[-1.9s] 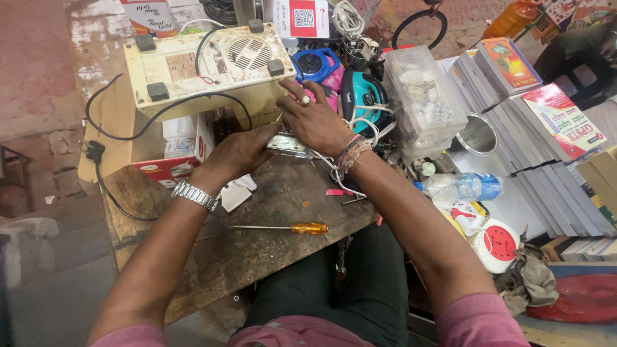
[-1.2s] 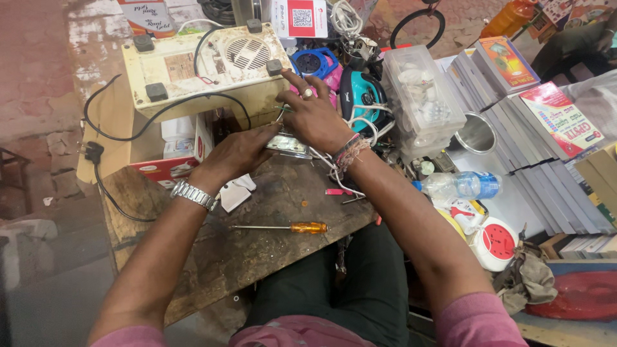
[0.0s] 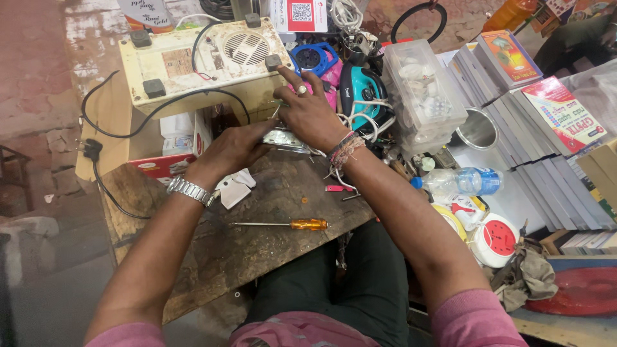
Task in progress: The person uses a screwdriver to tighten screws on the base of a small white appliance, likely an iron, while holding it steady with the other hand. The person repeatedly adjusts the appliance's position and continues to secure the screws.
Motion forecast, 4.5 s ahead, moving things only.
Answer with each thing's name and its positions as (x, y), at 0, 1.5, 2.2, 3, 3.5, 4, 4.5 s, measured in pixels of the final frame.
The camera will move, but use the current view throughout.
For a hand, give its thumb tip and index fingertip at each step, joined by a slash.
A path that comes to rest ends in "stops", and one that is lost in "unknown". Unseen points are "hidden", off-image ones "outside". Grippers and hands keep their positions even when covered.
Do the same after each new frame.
small white iron with cord: (284, 137) (286, 137) (290, 135) (294, 142) stops
orange-handled screwdriver: (292, 225) (292, 225) (292, 226) (368, 131) (335, 142) (324, 138) (320, 128)
left hand: (270, 151)/(276, 121) (271, 152)/(276, 122) (272, 153)/(281, 124) (276, 160)/(286, 132) stops
right hand: (284, 119)/(286, 118) (288, 122)/(287, 121) (311, 242)/(307, 220) (370, 140)/(407, 113) (339, 150)/(368, 118) (326, 153)/(324, 113) (313, 132)/(324, 89)

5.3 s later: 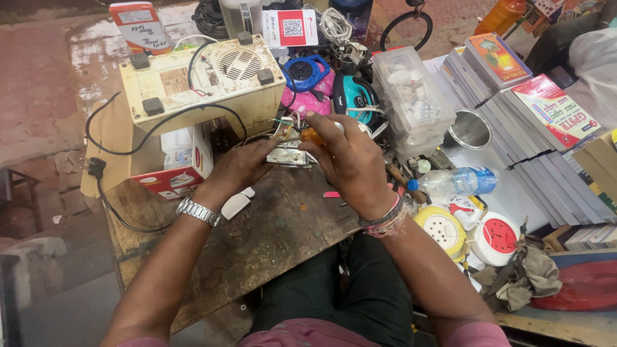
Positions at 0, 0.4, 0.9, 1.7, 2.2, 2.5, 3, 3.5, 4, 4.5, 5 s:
orange-handled screwdriver: (307, 137) (317, 140) (299, 234) stops
right hand: (305, 145)/(311, 113) (322, 149)/(329, 121) (311, 240)/(320, 233) (289, 139)/(281, 133) (285, 141)/(278, 132) (284, 139)/(279, 132) (283, 137)/(277, 131) (288, 141)/(279, 132) (288, 143)/(281, 137) (309, 146)/(303, 132) (325, 242)/(320, 226)

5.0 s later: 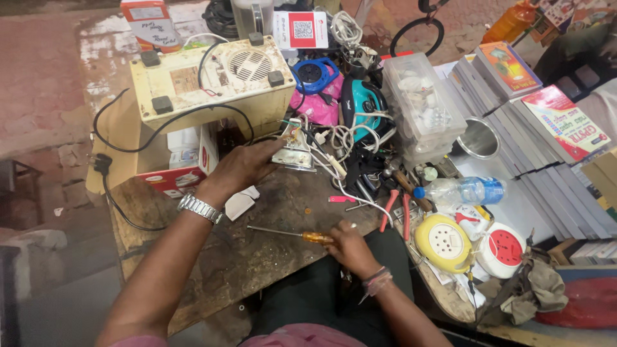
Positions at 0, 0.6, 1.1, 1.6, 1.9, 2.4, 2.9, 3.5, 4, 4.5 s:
orange-handled screwdriver: (304, 235) (361, 124) (339, 123) (337, 123) (339, 123) (337, 121) (342, 111) (327, 112) (324, 114) (304, 127)
right hand: (327, 246)/(323, 230) (361, 124)/(418, 75) (339, 124)/(370, 84) (338, 122)/(365, 85) (338, 123)/(366, 83) (337, 120)/(366, 82) (340, 107)/(369, 72) (328, 114)/(343, 77) (324, 117)/(336, 81) (298, 139)/(302, 106)

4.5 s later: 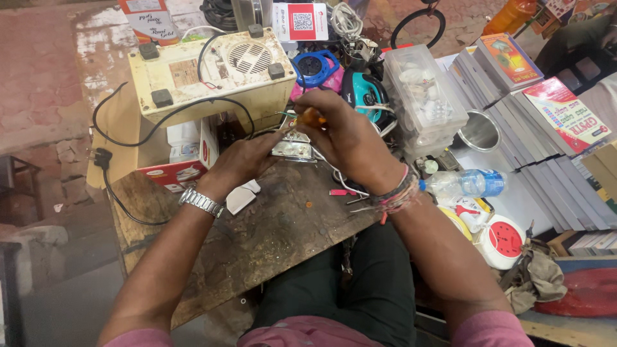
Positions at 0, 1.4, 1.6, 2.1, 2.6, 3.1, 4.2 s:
orange-handled screwdriver: (306, 120) (301, 120) (300, 119) (301, 127) (301, 126) (300, 121) (298, 100)
right hand: (299, 132)/(304, 98) (300, 133)/(293, 101) (298, 132)/(292, 100) (299, 137)/(290, 110) (301, 139)/(297, 111) (293, 132)/(289, 95) (290, 108)/(282, 55)

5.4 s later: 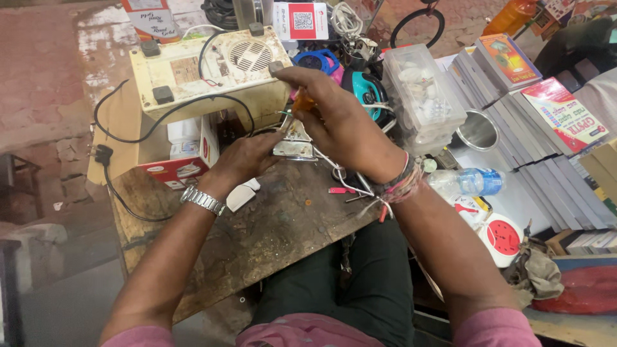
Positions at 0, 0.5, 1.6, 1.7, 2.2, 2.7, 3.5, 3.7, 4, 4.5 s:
orange-handled screwdriver: (298, 106) (302, 109) (301, 109) (302, 109) (305, 104) (304, 107) (345, 117) (343, 119) (342, 122) (368, 180)
right hand: (296, 119)/(284, 75) (297, 115)/(298, 69) (299, 113)/(287, 72) (300, 119)/(297, 75) (299, 116)/(286, 66) (301, 111)/(299, 73) (346, 119)/(364, 87) (344, 122)/(359, 99) (341, 126)/(354, 106) (376, 188)/(401, 169)

